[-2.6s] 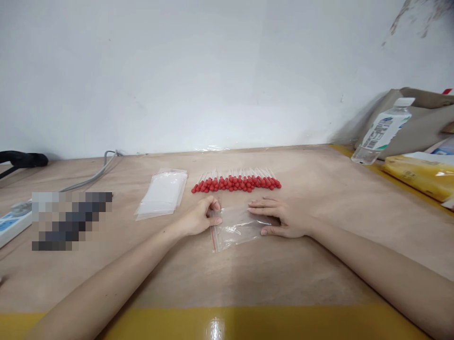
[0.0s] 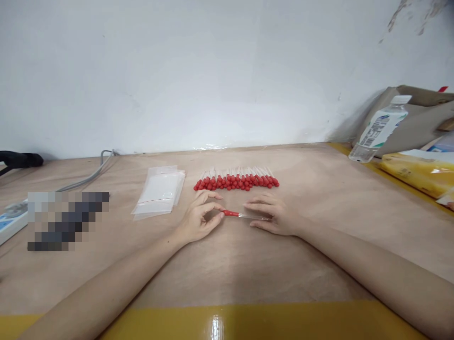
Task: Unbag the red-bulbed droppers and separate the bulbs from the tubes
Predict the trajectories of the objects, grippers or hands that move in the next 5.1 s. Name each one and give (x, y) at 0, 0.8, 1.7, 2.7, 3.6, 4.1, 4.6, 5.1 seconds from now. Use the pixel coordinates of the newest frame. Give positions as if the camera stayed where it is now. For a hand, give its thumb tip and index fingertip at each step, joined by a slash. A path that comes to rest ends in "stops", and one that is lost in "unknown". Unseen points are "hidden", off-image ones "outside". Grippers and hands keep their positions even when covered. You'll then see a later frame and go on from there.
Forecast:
red dropper bulb: (231, 213) (231, 211) hidden hidden (201, 196) (194, 199) hidden hidden
clear dropper tube: (253, 217) (244, 212) (239, 209) (238, 213) (248, 196) (246, 198) (245, 205) (245, 205)
left hand: (221, 213)/(225, 212) (226, 218)/(232, 201) (237, 213)/(242, 206) (232, 215)/(236, 218) (203, 199)/(206, 195) (201, 200)/(198, 199) (198, 194)/(196, 194) (218, 184)/(214, 182)
right hand: (254, 223)/(245, 206) (247, 215)/(242, 212) (242, 214)/(234, 211) (245, 216)/(240, 216) (256, 201)/(248, 194) (246, 208)/(247, 206) (242, 219)/(242, 207) (245, 221)/(242, 206)

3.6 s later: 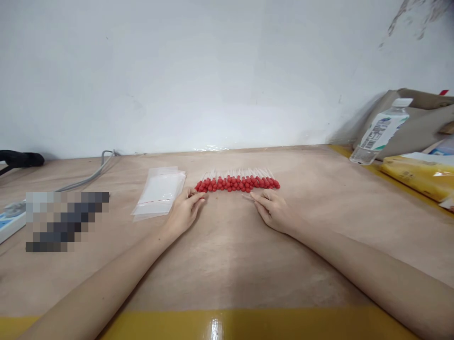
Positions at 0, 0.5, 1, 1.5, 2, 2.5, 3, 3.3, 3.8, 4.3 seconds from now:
clear dropper tube: (249, 198) (246, 199) (246, 207) (246, 207) (246, 207) hidden hidden hidden hidden hidden
red dropper bulb: hidden hidden hidden hidden (220, 177) (230, 209) hidden hidden hidden hidden
clear dropper tube: hidden hidden hidden hidden hidden (243, 207) (242, 214) (240, 214) (241, 216) (241, 220)
left hand: (203, 200)/(207, 196) (201, 201)/(198, 201) (198, 195)/(196, 196) (219, 186)/(215, 183) (227, 173)/(222, 178) (225, 212)/(225, 210) (237, 219)/(240, 210) (237, 220)/(242, 212) (238, 220)/(242, 216) (235, 222)/(241, 223)
right hand: (257, 203)/(248, 196) (247, 210)/(247, 208) (243, 221)/(243, 209) (245, 223)/(243, 208) (251, 204)/(249, 206) (249, 218)/(242, 197) (247, 217)/(240, 211) (243, 220)/(236, 211) (245, 221)/(239, 222) (248, 223)/(241, 222)

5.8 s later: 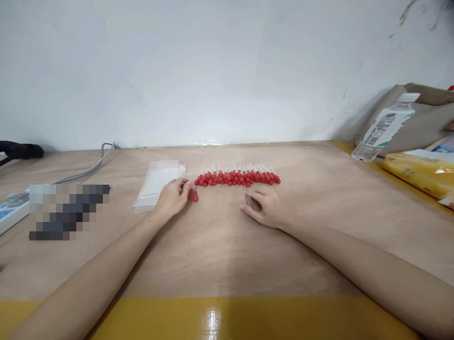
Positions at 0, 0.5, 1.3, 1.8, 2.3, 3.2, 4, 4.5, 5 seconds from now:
red dropper bulb: hidden (202, 178) (223, 193) (231, 203) (235, 206) hidden (196, 189) hidden hidden
clear dropper tube: hidden hidden (240, 185) (243, 204) (241, 206) (241, 213) (253, 191) (249, 193) hidden
left hand: (191, 183)/(191, 185) (207, 176)/(202, 178) (219, 195)/(218, 193) (235, 213)/(235, 198) (239, 210)/(243, 202) (235, 215)/(241, 211) (202, 190)/(203, 191) (193, 188)/(188, 185) (207, 179)/(203, 179)
right hand: (243, 208)/(245, 199) (252, 198)/(251, 192) (252, 203)/(249, 180) (249, 205)/(245, 203) (246, 210)/(240, 202) (249, 215)/(241, 212) (263, 197)/(254, 191) (258, 197)/(254, 197) (247, 215)/(246, 201)

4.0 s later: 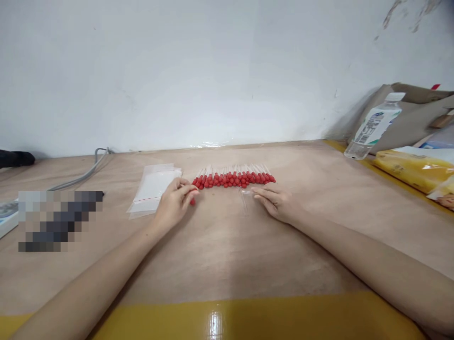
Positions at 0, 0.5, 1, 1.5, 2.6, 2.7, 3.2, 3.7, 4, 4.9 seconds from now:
red dropper bulb: hidden hidden hidden (202, 176) (225, 212) (226, 212) (228, 215) (231, 219) (228, 220) (178, 189)
clear dropper tube: hidden hidden hidden hidden (238, 212) (238, 211) (237, 211) (238, 219) (237, 219) (246, 193)
left hand: (198, 193)/(199, 194) (189, 191)/(184, 188) (202, 182)/(199, 182) (212, 174)/(206, 178) (233, 217)/(236, 202) (235, 215)/(238, 207) (233, 216)/(237, 213) (230, 221)/(235, 220) (228, 223)/(234, 223) (185, 192)/(179, 186)
right hand: (258, 199)/(249, 193) (254, 198)/(250, 199) (243, 217)/(242, 202) (240, 218)/(240, 201) (244, 214)/(237, 209) (243, 214)/(236, 209) (243, 215)/(236, 213) (244, 221)/(238, 219) (246, 222)/(238, 220) (256, 196)/(252, 198)

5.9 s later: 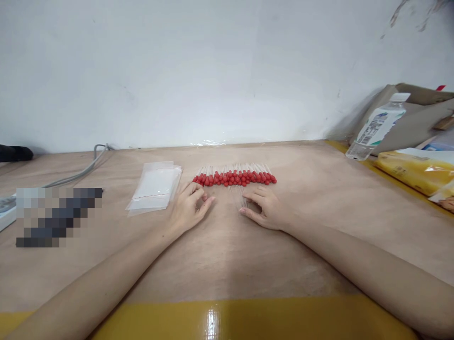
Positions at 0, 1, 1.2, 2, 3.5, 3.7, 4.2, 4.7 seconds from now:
red dropper bulb: hidden (214, 184) (222, 199) hidden hidden hidden hidden (175, 192)
clear dropper tube: hidden (227, 172) (238, 191) (238, 208) (245, 203) (247, 192) (246, 195) hidden
left hand: (211, 197)/(205, 200) (212, 185)/(209, 186) (218, 203)/(216, 201) (236, 213)/(239, 208) (218, 210)/(223, 209) (194, 184)/(196, 186) (194, 185)/(191, 188) (234, 216)/(226, 208)
right hand: (243, 211)/(242, 199) (252, 196)/(254, 174) (248, 207)/(244, 184) (243, 214)/(236, 206) (255, 207)/(248, 204) (258, 196)/(252, 191) (253, 200)/(249, 199) (242, 213)/(241, 200)

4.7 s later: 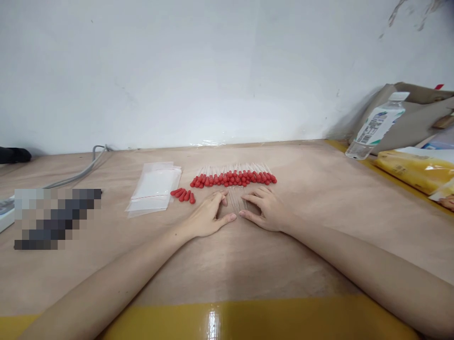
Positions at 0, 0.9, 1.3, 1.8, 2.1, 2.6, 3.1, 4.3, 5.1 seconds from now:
red dropper bulb: hidden (215, 179) (216, 185) (233, 209) (229, 209) (232, 213) (236, 217) (203, 193) hidden
clear dropper tube: hidden hidden (229, 174) (245, 209) (241, 210) (239, 212) (240, 217) (250, 194) (247, 199)
left hand: (235, 217)/(227, 208) (216, 177)/(215, 178) (210, 193)/(212, 189) (221, 215)/(224, 215) (234, 215)/(238, 202) (236, 218)/(240, 211) (234, 221)/(239, 219) (200, 193)/(204, 190) (176, 181)/(175, 179)
right hand: (242, 214)/(241, 200) (254, 194)/(249, 196) (256, 197)/(255, 177) (249, 210)/(239, 203) (245, 211)/(238, 206) (242, 216)/(237, 211) (245, 220)/(241, 217) (258, 197)/(252, 192) (249, 204)/(249, 196)

